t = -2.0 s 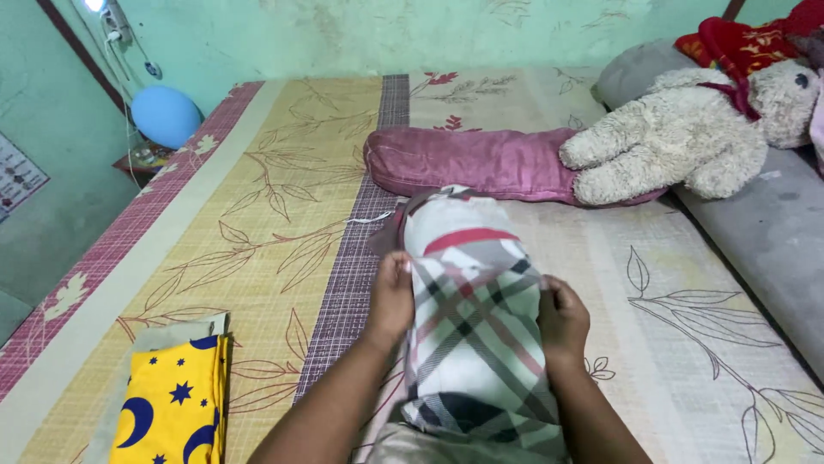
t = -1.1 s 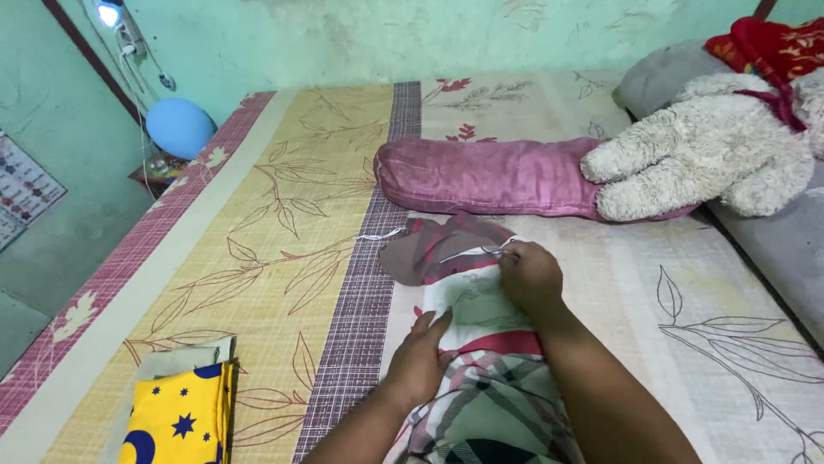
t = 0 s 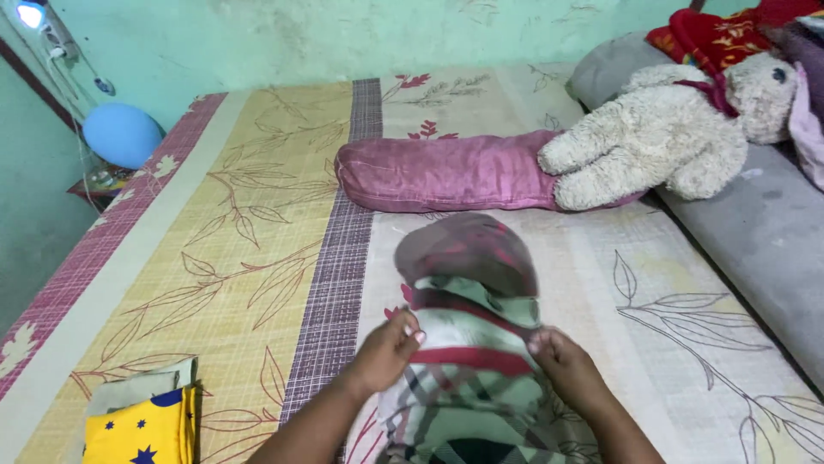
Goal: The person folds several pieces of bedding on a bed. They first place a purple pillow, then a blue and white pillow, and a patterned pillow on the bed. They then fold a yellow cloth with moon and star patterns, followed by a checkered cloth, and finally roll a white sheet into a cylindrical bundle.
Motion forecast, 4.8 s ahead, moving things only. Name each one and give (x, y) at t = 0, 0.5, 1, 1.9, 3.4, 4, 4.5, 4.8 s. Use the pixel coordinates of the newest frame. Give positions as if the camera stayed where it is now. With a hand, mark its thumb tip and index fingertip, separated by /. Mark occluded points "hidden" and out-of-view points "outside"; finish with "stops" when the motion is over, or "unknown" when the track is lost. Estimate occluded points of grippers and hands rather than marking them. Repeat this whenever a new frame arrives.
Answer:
plaid drawstring bolster cover: (470, 348) (463, 349) (462, 352) (466, 356) (466, 324) (475, 323) (461, 312) (460, 315)
left hand: (417, 336)/(415, 332) (398, 332)/(404, 333) (401, 358)/(406, 338) (395, 356)/(408, 354) (442, 360)/(442, 348) (446, 387)/(449, 363) (437, 318)/(426, 281) (429, 337)/(431, 322)
right hand: (532, 344)/(523, 341) (537, 323)/(527, 329) (522, 354)/(516, 339) (531, 359)/(524, 360) (531, 357)/(521, 363) (525, 369)/(528, 359) (524, 346)/(521, 327) (497, 329)/(497, 297)

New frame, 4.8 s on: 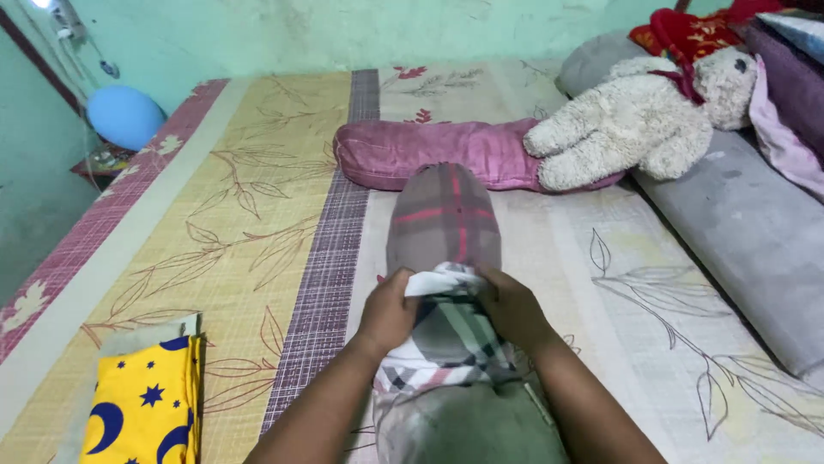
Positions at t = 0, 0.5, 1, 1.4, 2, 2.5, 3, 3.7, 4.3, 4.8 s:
plaid drawstring bolster cover: (445, 277) (440, 294) (443, 324) (436, 350) (444, 368) (453, 360) (463, 332) (463, 326) (458, 383) (442, 409)
white bolster pillow: (466, 425) outside outside outside outside outside outside outside outside outside
left hand: (416, 296)/(418, 283) (420, 357)/(428, 348) (440, 422)/(441, 410) outside outside outside (409, 449)/(396, 457) (380, 460)/(382, 437) outside outside
right hand: (480, 290)/(482, 261) (489, 346)/(483, 340) outside/(498, 403) (521, 425)/(521, 403) (637, 463)/(626, 446) (576, 445)/(579, 437) (546, 401)/(548, 376) outside/(552, 423) outside outside

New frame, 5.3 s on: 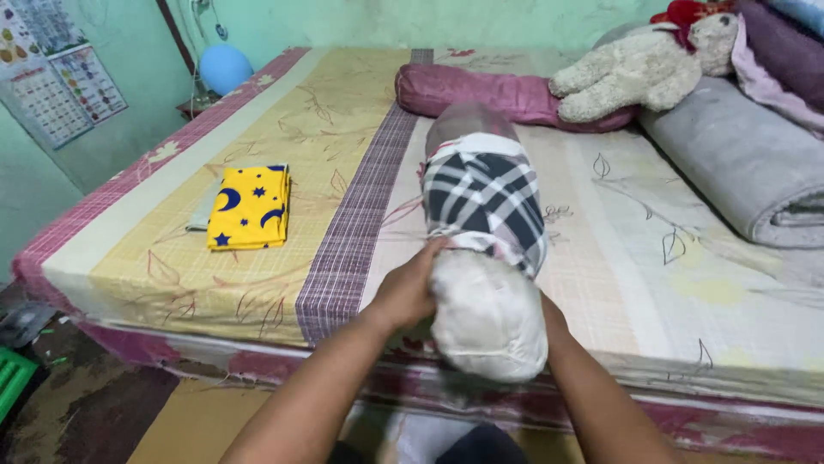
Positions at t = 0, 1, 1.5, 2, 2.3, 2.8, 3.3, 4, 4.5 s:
plaid drawstring bolster cover: (482, 187) (558, 73) (457, 42) outside outside outside outside outside hidden
white bolster pillow: (489, 312) outside outside outside outside outside hidden hidden hidden
left hand: (432, 302)/(436, 244) outside outside outside outside outside outside outside outside
right hand: (540, 319)/(535, 293) outside outside outside outside outside outside outside unknown

